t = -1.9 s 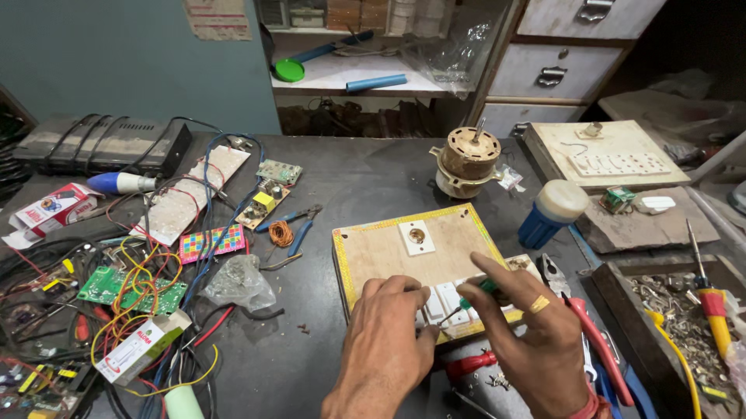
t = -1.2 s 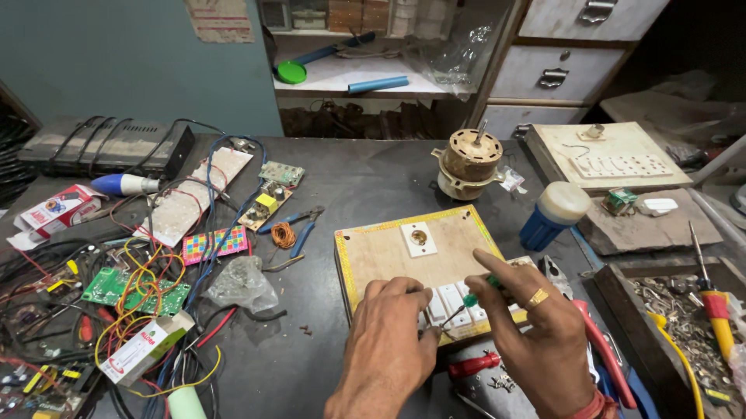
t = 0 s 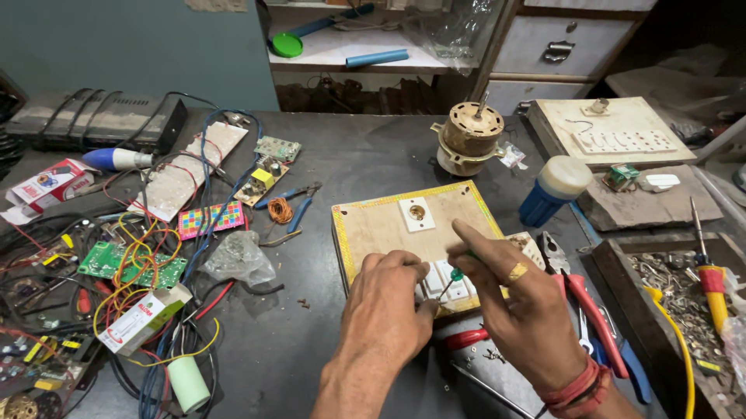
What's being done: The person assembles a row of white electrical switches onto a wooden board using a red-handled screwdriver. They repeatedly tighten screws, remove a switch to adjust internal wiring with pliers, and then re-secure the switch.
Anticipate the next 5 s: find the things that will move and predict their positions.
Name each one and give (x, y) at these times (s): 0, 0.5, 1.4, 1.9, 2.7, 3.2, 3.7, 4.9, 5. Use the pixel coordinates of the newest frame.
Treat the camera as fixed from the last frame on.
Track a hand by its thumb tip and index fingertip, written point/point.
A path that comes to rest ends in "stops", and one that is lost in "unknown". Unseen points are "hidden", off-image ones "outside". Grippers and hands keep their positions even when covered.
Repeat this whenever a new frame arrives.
green-handled screwdriver: (456, 276) (461, 275) (571, 256) hidden hidden hidden hidden (574, 297) (574, 297)
small metal screw: hidden hidden hidden hidden hidden (465, 261) (451, 269) hidden hidden
left hand: (429, 306)/(425, 266) (432, 305)/(425, 266) (431, 305)/(424, 266) (430, 306)/(423, 266) (439, 297)/(430, 261) (465, 272)/(460, 271) (448, 268)/(439, 277) (452, 268)/(443, 272) (454, 269)/(445, 272)
right hand: (463, 272)/(459, 227) (459, 272)/(462, 228) (559, 253)/(564, 241) (552, 321)/(548, 313) (484, 314)/(474, 311) (482, 273)/(470, 264) (468, 282)/(456, 274) (463, 266)/(457, 282) (464, 264)/(464, 288)

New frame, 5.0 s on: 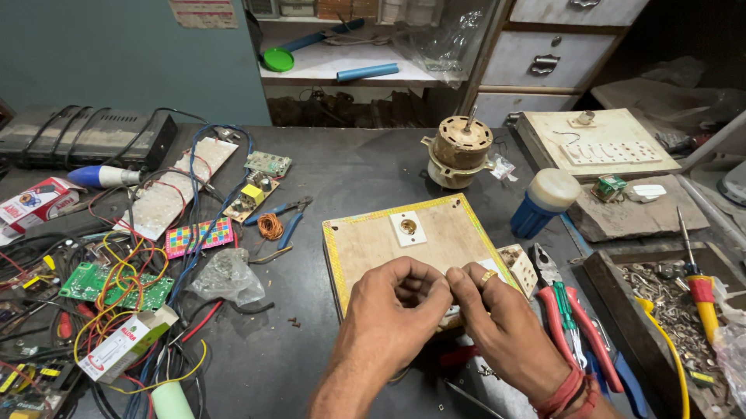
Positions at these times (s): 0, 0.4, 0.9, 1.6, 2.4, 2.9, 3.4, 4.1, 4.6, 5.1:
left hand: (445, 284)/(436, 288) (448, 284)/(439, 290) (448, 281)/(441, 288) (440, 280)/(438, 277) (436, 277)/(420, 285) (433, 277)/(420, 297) (433, 278)/(424, 306) (428, 276)/(421, 305) stops
right hand: (455, 279)/(456, 302) (459, 278)/(451, 299) (462, 278)/(451, 293) (460, 276)/(456, 296) (449, 284)/(442, 301) (446, 292)/(435, 297) stops

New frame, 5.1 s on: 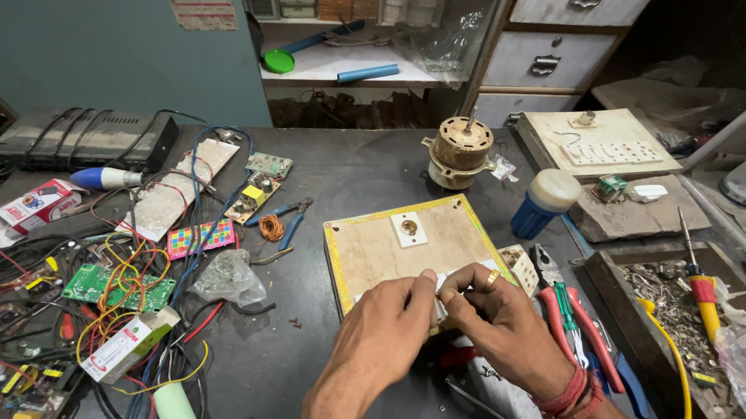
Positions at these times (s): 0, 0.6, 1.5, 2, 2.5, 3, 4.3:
small metal screw: hidden hidden (432, 289) (439, 277) (426, 277) (415, 277) hidden
left hand: (428, 278)/(421, 310) (414, 263)/(405, 283) (427, 282)/(421, 294) (432, 269)/(443, 287) (426, 334)/(403, 272) (425, 327)/(408, 276) (420, 323)/(411, 278)
right hand: (446, 298)/(439, 299) (443, 368)/(447, 368) (442, 307)/(437, 280) (453, 287)/(451, 274) (437, 284)/(433, 276) (426, 286)/(425, 274) (431, 295)/(428, 282)

